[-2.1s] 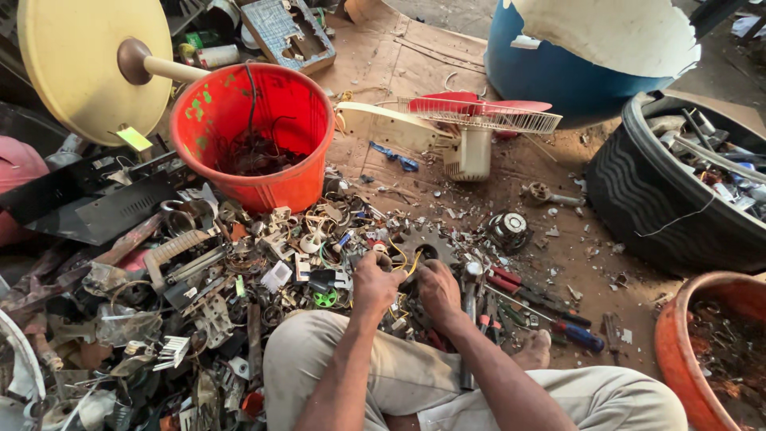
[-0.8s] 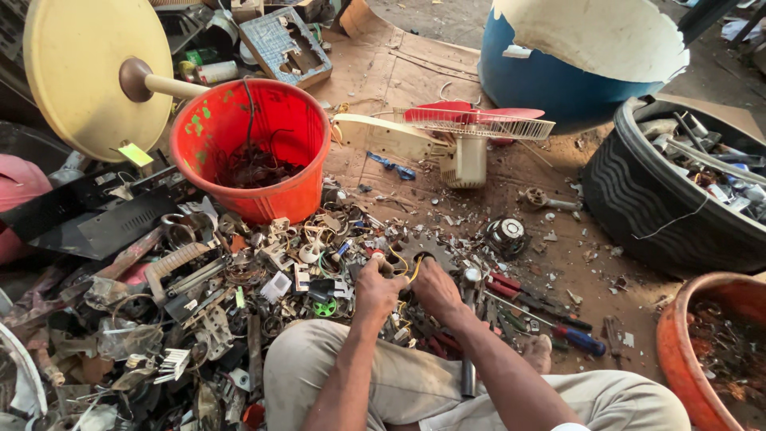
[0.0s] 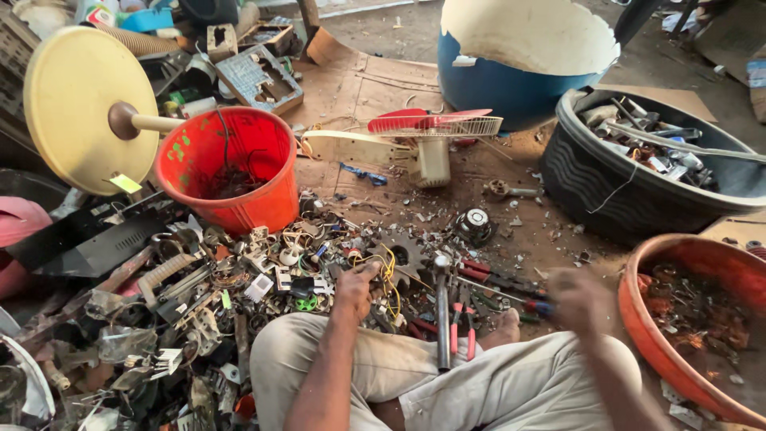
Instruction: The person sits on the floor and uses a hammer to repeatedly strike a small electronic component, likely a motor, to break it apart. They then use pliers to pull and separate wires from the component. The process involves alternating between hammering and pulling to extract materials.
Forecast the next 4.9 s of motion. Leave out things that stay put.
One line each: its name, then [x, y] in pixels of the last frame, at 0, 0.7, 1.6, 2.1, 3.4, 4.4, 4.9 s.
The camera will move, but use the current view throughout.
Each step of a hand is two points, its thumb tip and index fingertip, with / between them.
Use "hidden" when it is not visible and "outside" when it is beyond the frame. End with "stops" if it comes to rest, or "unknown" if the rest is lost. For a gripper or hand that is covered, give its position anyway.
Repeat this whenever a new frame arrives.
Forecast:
metal hammer: [442, 304] [442, 304] [442, 304] [442, 304] [385, 246] [454, 294] [411, 289]
small motor component with yellow wires: [378, 275] [408, 294] [418, 302] [419, 283] [360, 267] [375, 273] [371, 270]
left hand: [376, 263]/[380, 262] [399, 286]/[400, 280] [409, 284]/[406, 282] [382, 268]/[377, 266] [375, 265]/[377, 265] [374, 276]/[374, 274] [372, 278]/[370, 278]
right hand: [556, 280]/[549, 272] [416, 279]/[411, 279] [432, 284]/[429, 284] [452, 279]/[441, 274] [319, 182]/[320, 170] [446, 292]/[448, 293] [409, 299]/[418, 291]

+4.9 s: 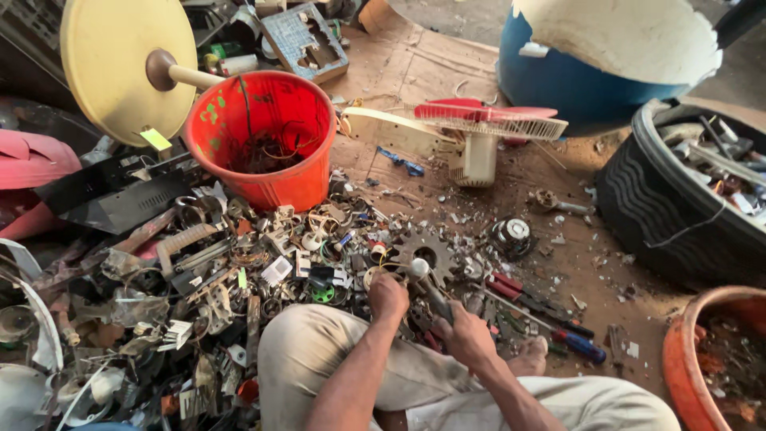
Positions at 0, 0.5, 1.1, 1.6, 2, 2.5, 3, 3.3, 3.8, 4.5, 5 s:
metal hammer: [437, 299] [436, 291] [437, 290] [434, 294] [449, 292] [451, 287] [442, 291] [458, 304] stops
small motor component with yellow wires: [399, 274] [398, 270] [400, 283] [399, 283] [401, 274] [401, 273] [399, 275] [401, 272] [414, 287] [423, 302] [433, 312]
left hand: [398, 283]/[396, 282] [402, 284]/[398, 279] [399, 279]/[398, 279] [399, 282]/[396, 283] [402, 282]/[399, 282] [397, 278]/[397, 280] [399, 275]/[395, 274] [398, 277]/[397, 271] [411, 288]/[410, 283] [408, 303]/[407, 295] [424, 304]/[428, 303]
right hand: [437, 317]/[447, 309] [435, 310]/[447, 312] [434, 298]/[446, 302] [432, 306]/[446, 305] [440, 303]/[450, 309] [443, 296]/[449, 305] [436, 301]/[444, 308] [451, 297]/[447, 314] [444, 301]/[453, 280] [449, 294]/[438, 296] [446, 296]/[439, 297]

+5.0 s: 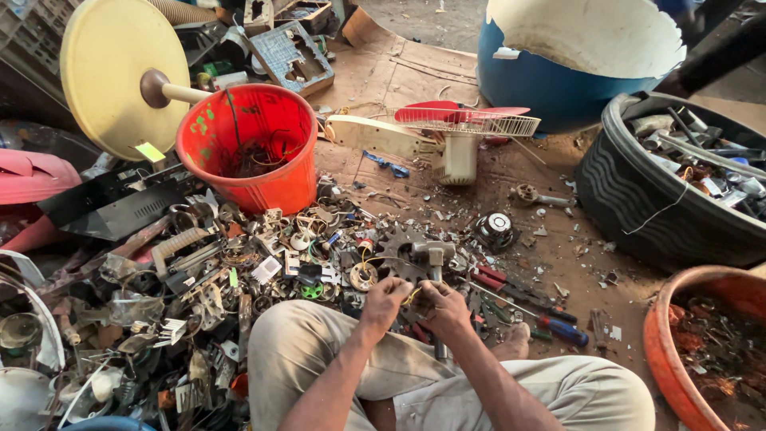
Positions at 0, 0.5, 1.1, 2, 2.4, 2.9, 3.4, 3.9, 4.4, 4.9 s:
small motor component with yellow wires: [415, 298] [422, 305] [414, 301] [414, 288] [392, 272] [388, 272] [390, 273] [396, 276] [401, 282] [378, 267]
left hand: [406, 290]/[410, 290] [409, 298]/[412, 297] [403, 298]/[408, 291] [391, 274]/[389, 275] [364, 261]/[362, 262] [370, 256]/[367, 257] [389, 272]/[388, 271] [397, 274]/[398, 273] [401, 282]/[402, 273] [376, 262]/[383, 271]
right hand: [427, 283]/[421, 284] [422, 289]/[417, 295] [416, 294]/[415, 294] [436, 279]/[428, 276] [409, 276]/[408, 271] [401, 266]/[400, 269] [448, 290]/[443, 287] [595, 291]/[571, 287] [438, 286]/[434, 278] [388, 202]/[391, 184]

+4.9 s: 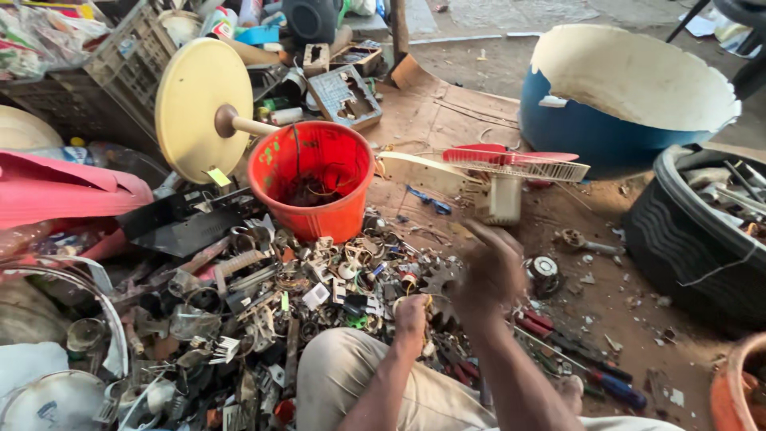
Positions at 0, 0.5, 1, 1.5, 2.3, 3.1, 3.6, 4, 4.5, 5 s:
metal hammer: [484, 332] [484, 332] [484, 332] [489, 331] [480, 314] [478, 315] [481, 313] [491, 316] [475, 318] [476, 317]
small motor component with yellow wires: [425, 302] [458, 315] [471, 328] [435, 308] stops
left hand: [423, 297]/[429, 306] [456, 321]/[458, 294] [457, 329]/[458, 318] [440, 311]/[430, 309] [432, 305]/[428, 303] [437, 298]/[435, 294] [433, 302]/[432, 297] [434, 301]/[434, 296] [431, 304]/[420, 291] [436, 301]/[423, 292]
right hand: [465, 243]/[472, 227] [468, 312]/[468, 303] [495, 328]/[490, 319] [480, 328]/[480, 337] [479, 340]/[488, 323] [479, 339]/[488, 323] [481, 337]/[491, 321] [488, 339]/[500, 322] [478, 345]/[487, 321] [477, 343]/[486, 324]

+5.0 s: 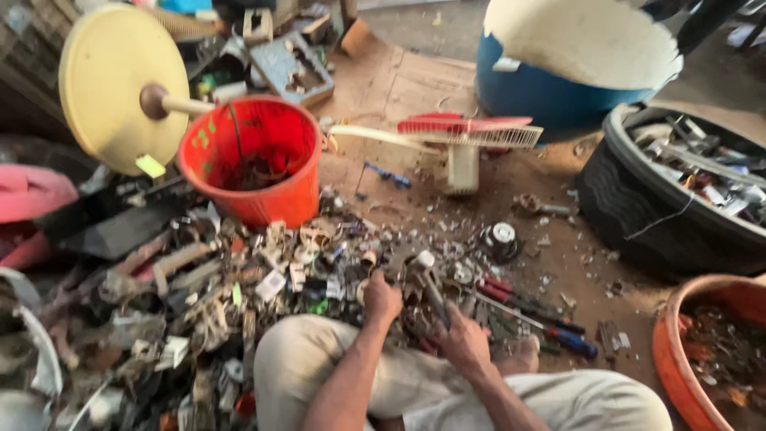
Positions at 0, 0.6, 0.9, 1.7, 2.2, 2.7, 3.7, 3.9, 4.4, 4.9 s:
metal hammer: [434, 293] [440, 289] [450, 307] [445, 299] [441, 295] [437, 301] [432, 302] [436, 298] [443, 305] [435, 303]
small motor component with yellow wires: [395, 283] [405, 293] [423, 312] [398, 300] [403, 296] [405, 302] [402, 294] [401, 291] [405, 283] [407, 285]
left hand: [396, 280]/[383, 273] [399, 293]/[397, 298] [415, 306]/[408, 312] [403, 307]/[394, 312] [406, 305]/[394, 310] [407, 306]/[394, 312] [408, 303]/[394, 307] [407, 299]/[392, 298] [396, 283]/[397, 274] [402, 284]/[405, 275]

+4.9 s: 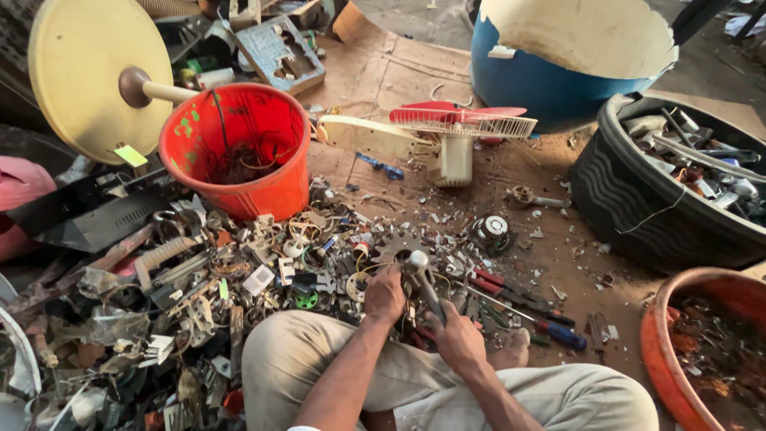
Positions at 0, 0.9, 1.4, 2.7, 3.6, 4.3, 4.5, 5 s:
metal hammer: [431, 296] [451, 326] [456, 333] [448, 340] stops
small motor component with yellow wires: [402, 278] [402, 279] [404, 277] [399, 272] [420, 314] [428, 355] [430, 359] [431, 352]
left hand: [397, 277]/[400, 268] [400, 281]/[401, 270] [399, 277]/[399, 271] [401, 272]/[401, 270] [420, 309]/[419, 304] [428, 354]/[426, 337] [427, 350]/[429, 340] [422, 326]/[422, 332]
right hand: [430, 313]/[442, 302] [442, 322]/[445, 331] [450, 341]/[457, 347] [678, 311]/[693, 309] [427, 321]/[425, 320] [445, 354]/[441, 342] [447, 354]/[442, 345] [444, 359]/[438, 355]

